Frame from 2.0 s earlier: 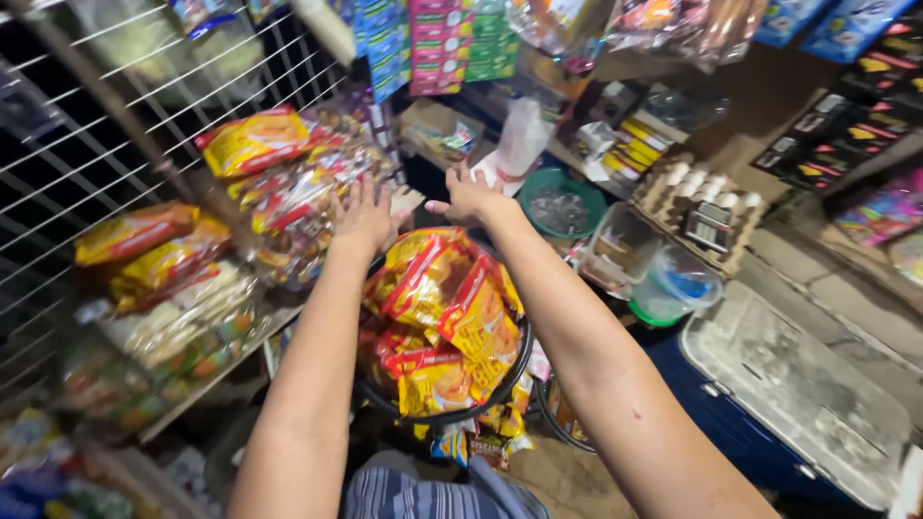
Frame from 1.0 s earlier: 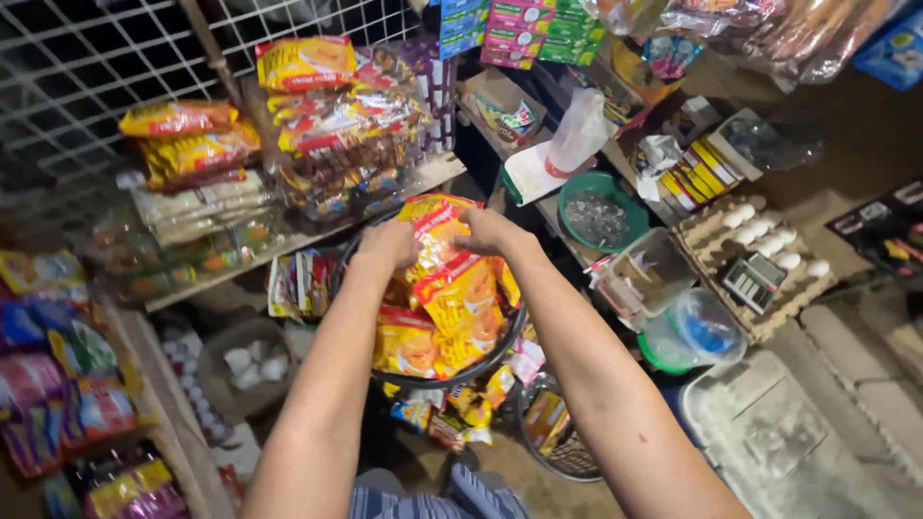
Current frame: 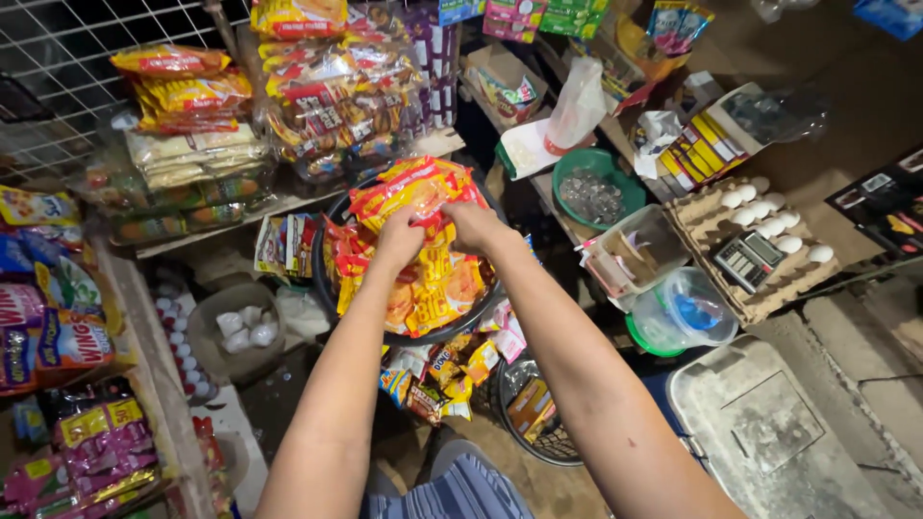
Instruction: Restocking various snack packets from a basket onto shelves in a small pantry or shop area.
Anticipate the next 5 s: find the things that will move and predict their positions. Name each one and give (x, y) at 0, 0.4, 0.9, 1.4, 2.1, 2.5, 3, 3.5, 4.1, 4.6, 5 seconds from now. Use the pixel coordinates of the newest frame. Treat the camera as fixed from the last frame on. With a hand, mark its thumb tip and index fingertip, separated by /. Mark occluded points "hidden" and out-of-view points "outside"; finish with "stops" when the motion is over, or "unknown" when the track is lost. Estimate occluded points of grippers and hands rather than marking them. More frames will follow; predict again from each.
yellow and red Xtra Big noodle packet: (421, 205) (406, 221) (367, 213) (359, 212) (206, 204) outside outside outside outside hidden hidden
left hand: (419, 226)/(419, 216) (392, 211)/(393, 205) (306, 184)/(299, 183) (299, 168)/(279, 181) (154, 206)/(202, 227) (5, 206)/(22, 191) outside outside outside outside unknown
right hand: (453, 252)/(444, 209) (434, 231)/(434, 163) (409, 161)/(404, 164) (404, 145)/(406, 159) (228, 117)/(215, 149) (64, 109)/(54, 148) outside outside outside outside outside

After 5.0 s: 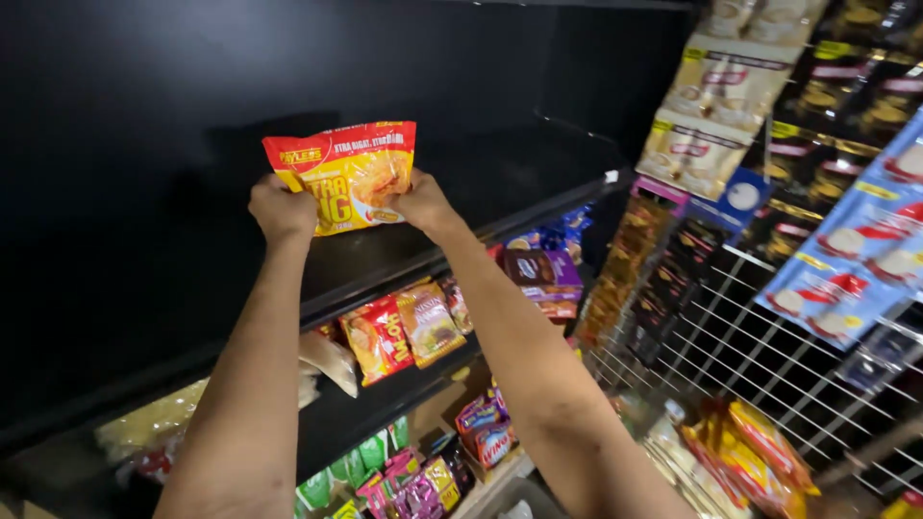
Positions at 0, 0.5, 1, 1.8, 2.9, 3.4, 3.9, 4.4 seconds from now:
yellow and red Xtra Big noodle packet: (346, 177) (304, 159) (298, 151) (304, 147) (318, 182) stops
left hand: (301, 189)/(297, 179) (264, 164)/(254, 167) (269, 182)/(253, 169) (305, 186)/(296, 162) (503, 282)/(497, 274) outside/(696, 501) outside outside
right hand: (382, 198)/(379, 179) (330, 194)/(357, 164) (355, 174)/(355, 168) (349, 186)/(344, 165) (531, 292)/(536, 290) outside outside outside

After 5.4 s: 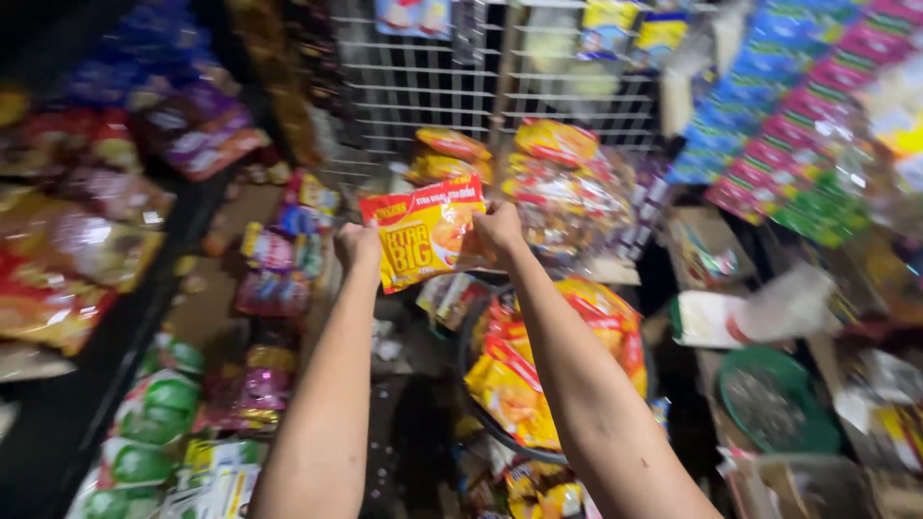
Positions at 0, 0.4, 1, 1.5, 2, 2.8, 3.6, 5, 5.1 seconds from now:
yellow and red Xtra Big noodle packet: (425, 232) (238, 189) outside outside outside outside outside outside outside
left hand: (374, 219)/(370, 232) (188, 181)/(178, 183) outside outside outside outside outside outside outside
right hand: (476, 215)/(482, 218) (327, 154)/(341, 163) (161, 105)/(160, 97) outside outside outside outside outside outside

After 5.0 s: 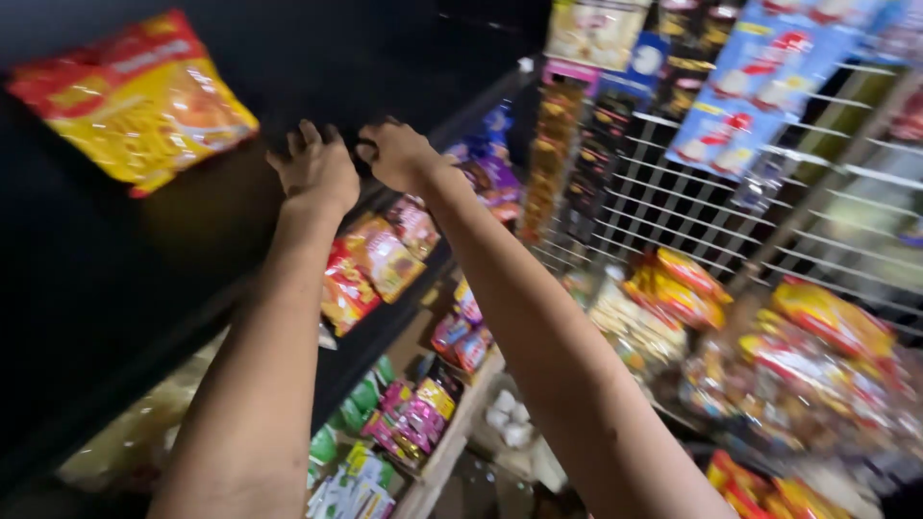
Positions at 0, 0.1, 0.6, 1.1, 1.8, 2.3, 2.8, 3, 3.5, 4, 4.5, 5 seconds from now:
yellow and red Xtra Big noodle packet: hidden hidden hidden outside outside outside outside (700, 508) (596, 376) (504, 268) (485, 173) (401, 117)
left hand: (345, 164)/(328, 125) (380, 179)/(360, 138) (503, 314)/(493, 276) (665, 477)/(655, 440) outside outside (682, 515)/(691, 505) (670, 481)/(685, 464) (544, 305)/(545, 306) (462, 212)/(453, 213) (457, 146)/(454, 143) (363, 108)/(357, 93)
right hand: (363, 149)/(360, 143) (391, 167)/(394, 166) (544, 302)/(541, 284) (718, 471)/(719, 460) outside outside outside outside/(719, 511) (650, 333)/(637, 338) (567, 228)/(562, 233) (558, 138)/(539, 158) (455, 96)/(450, 116)

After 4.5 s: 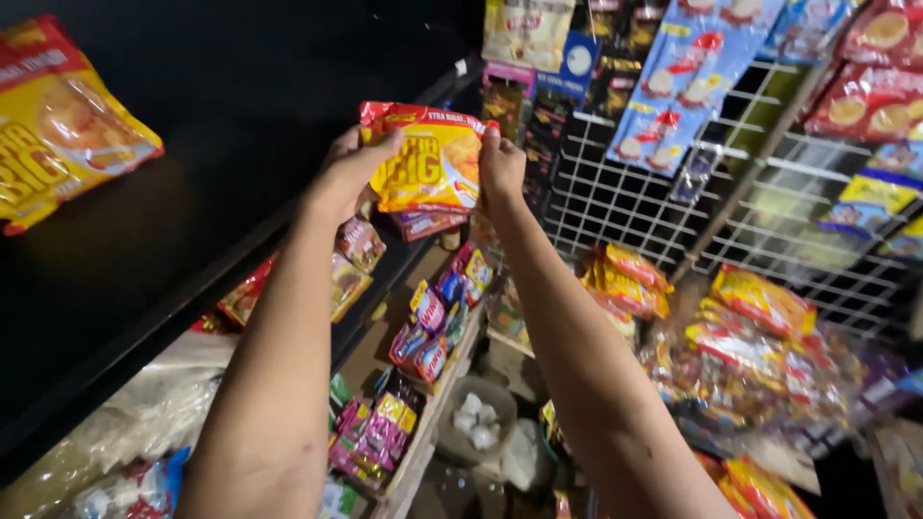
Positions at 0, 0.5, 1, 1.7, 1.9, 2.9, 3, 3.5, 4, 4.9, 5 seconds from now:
yellow and red Xtra Big noodle packet: (425, 159) (342, 108) (223, 115) (78, 127) (77, 127) (98, 127) (123, 144) stops
left hand: (397, 134)/(394, 132) (303, 101)/(296, 87) (209, 145)/(187, 101) (83, 173)/(28, 159) (97, 190)/(25, 168) (161, 170)/(112, 159) (187, 174)/(148, 149) (374, 207)/(360, 188) (571, 305)/(551, 289) (723, 462)/(721, 447) (732, 462)/(729, 451)
right hand: (492, 126)/(477, 145) (393, 88)/(390, 107) (290, 119)/(287, 119) (179, 138)/(180, 132) (175, 141)/(176, 137) (220, 158)/(209, 145) (236, 164)/(225, 146) (409, 201)/(414, 195) (620, 314)/(627, 313) (780, 493)/(796, 483) (780, 490)/(794, 478)

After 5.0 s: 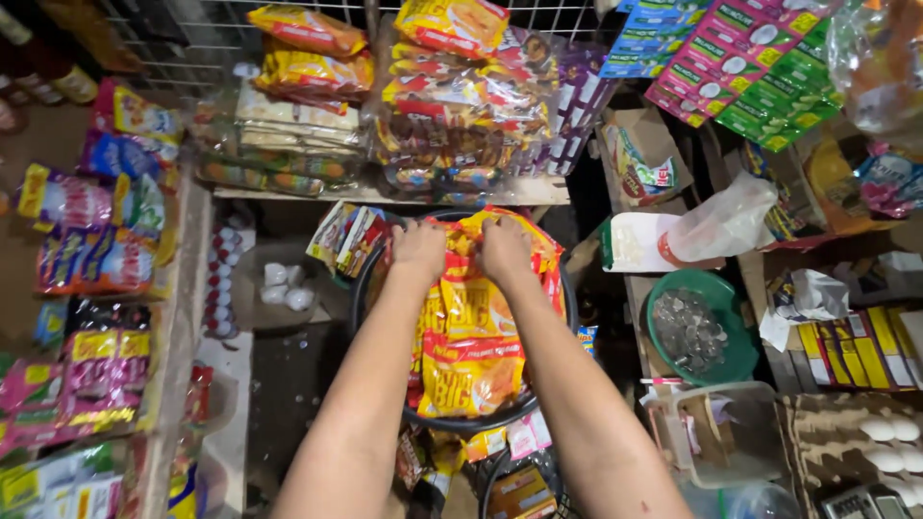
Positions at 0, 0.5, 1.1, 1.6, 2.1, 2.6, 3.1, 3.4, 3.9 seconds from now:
yellow and red Xtra Big noodle packet: (476, 234) (489, 224) (481, 202) (369, 207) (91, 242) outside hidden hidden hidden
left hand: (435, 247)/(434, 235) (466, 239)/(467, 226) (473, 202)/(467, 200) (352, 166)/(364, 173) (113, 218)/(126, 202) outside unknown
right hand: (478, 249)/(487, 230) (497, 239)/(500, 227) (491, 222)/(494, 215) (377, 195)/(374, 187) (224, 167)/(268, 178) outside outside unknown

